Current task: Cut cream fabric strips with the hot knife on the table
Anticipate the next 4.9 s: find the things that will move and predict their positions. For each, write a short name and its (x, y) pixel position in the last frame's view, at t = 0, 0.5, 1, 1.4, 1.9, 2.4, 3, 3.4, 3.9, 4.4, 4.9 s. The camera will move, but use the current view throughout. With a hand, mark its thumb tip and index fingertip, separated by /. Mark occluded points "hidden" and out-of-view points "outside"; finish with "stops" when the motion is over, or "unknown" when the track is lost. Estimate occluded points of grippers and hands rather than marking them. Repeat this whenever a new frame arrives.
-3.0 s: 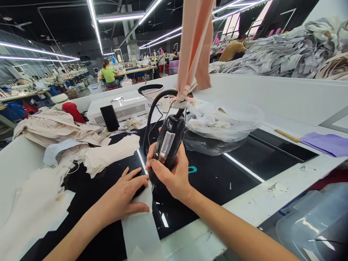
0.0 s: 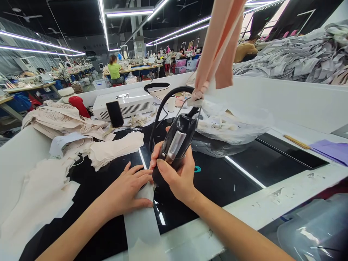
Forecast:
black hot knife: (175, 147) (176, 153) (175, 154) (173, 152) (182, 143) (184, 153) (201, 161) (174, 138) (154, 136) (155, 139) (160, 138)
cream fabric piece with seam: (140, 218) (140, 220) (140, 222) (140, 221) (139, 217) (131, 214) (136, 215) (136, 218) (136, 218) (136, 219) (135, 221)
left hand: (150, 205)/(155, 185) (147, 204)/(157, 178) (148, 206)/(157, 178) (147, 205)/(155, 178) (128, 209)/(145, 208) (133, 188)/(144, 186) (137, 193)/(145, 188) (135, 195)/(145, 187) (135, 194)/(146, 188) (134, 195)/(145, 188) (132, 196)/(144, 191)
right hand: (153, 158)/(165, 140) (150, 165)/(164, 148) (150, 166)/(164, 150) (151, 165)/(163, 144) (159, 155)/(171, 145) (165, 167)/(172, 145) (176, 178)/(181, 146) (152, 149)/(163, 128) (137, 147)/(147, 129) (138, 148)/(147, 137) (140, 148)/(150, 139)

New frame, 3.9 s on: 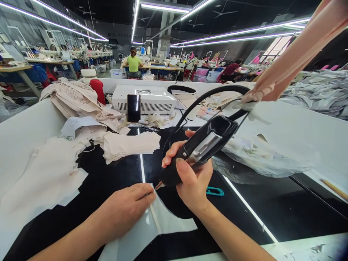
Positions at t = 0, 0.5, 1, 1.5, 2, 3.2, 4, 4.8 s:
black hot knife: (199, 149) (200, 152) (207, 153) (204, 159) (212, 162) (209, 166) (274, 194) (258, 189)
cream fabric piece with seam: (144, 228) (143, 229) (141, 231) (140, 231) (142, 231) (141, 232) (164, 226) (152, 209)
left hand: (145, 201)/(157, 197) (143, 201)/(156, 197) (140, 202)/(154, 199) (142, 202)/(154, 199) (152, 206)/(158, 202) (144, 208)/(156, 210) (161, 223)/(168, 219) (159, 230)/(170, 227)
right hand: (174, 155)/(187, 137) (176, 158)/(185, 145) (179, 158)/(190, 150) (177, 164)/(191, 157) (185, 165)/(199, 158) (185, 173)/(197, 164) (242, 209)/(251, 185) (232, 204)/(235, 173)

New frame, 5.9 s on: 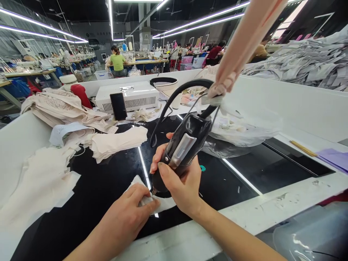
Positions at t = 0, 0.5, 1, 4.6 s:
black hot knife: (182, 151) (205, 138) stops
cream fabric piece with seam: (146, 200) (156, 197) (134, 169) (135, 203)
left hand: (148, 206)/(161, 204) (153, 190)/(152, 190) (126, 138)/(129, 137) (134, 185)/(129, 198)
right hand: (155, 160)/(167, 151) (200, 147)/(215, 127) (139, 170)/(134, 174) (137, 223)/(132, 216)

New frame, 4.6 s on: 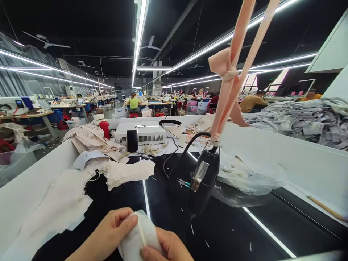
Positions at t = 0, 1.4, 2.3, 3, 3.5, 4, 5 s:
black hot knife: (204, 180) (204, 180) (204, 180) (208, 182) (224, 205) (217, 204) (217, 203)
cream fabric piece with seam: (139, 236) (124, 225) (120, 222) (126, 227) (126, 226) stops
right hand: (141, 251)/(135, 252) (150, 202)/(143, 203) (191, 218)/(181, 200) (182, 199)/(184, 173) (184, 218)/(187, 186) (176, 218)/(182, 188) (174, 216)/(181, 186)

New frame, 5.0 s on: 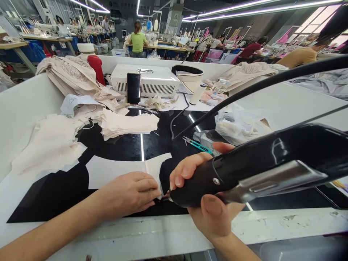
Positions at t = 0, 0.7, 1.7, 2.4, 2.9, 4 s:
black hot knife: (258, 170) (259, 167) (256, 162) (238, 165) (225, 143) (224, 147)
cream fabric piece with seam: (122, 171) (122, 171) (122, 171) (123, 175) (118, 179) (115, 178)
left hand: (156, 201)/(162, 195) (153, 199)/(159, 195) (155, 199)/(159, 195) (154, 210)/(159, 204) (168, 188)/(174, 186) (166, 185)/(174, 180)
right hand: (204, 192)/(217, 147) (202, 188)/(217, 146) (200, 186)/(216, 144) (217, 180)/(228, 157) (216, 145)/(228, 140) (218, 147)/(226, 139)

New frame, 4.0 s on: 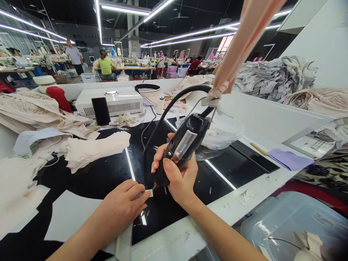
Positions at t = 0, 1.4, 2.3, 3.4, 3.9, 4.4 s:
black hot knife: (182, 149) (178, 153) (170, 149) (183, 152) (180, 154) (186, 154)
cream fabric piece with seam: (87, 214) (98, 212) (91, 212) stops
left hand: (144, 201)/(151, 193) (129, 211)/(142, 208) (137, 203)/(143, 201) stops
right hand: (160, 156)/(169, 147) (148, 170)/(168, 161) (148, 161)/(156, 141) (158, 164)/(166, 143) (157, 166)/(164, 146) (160, 166)/(170, 146)

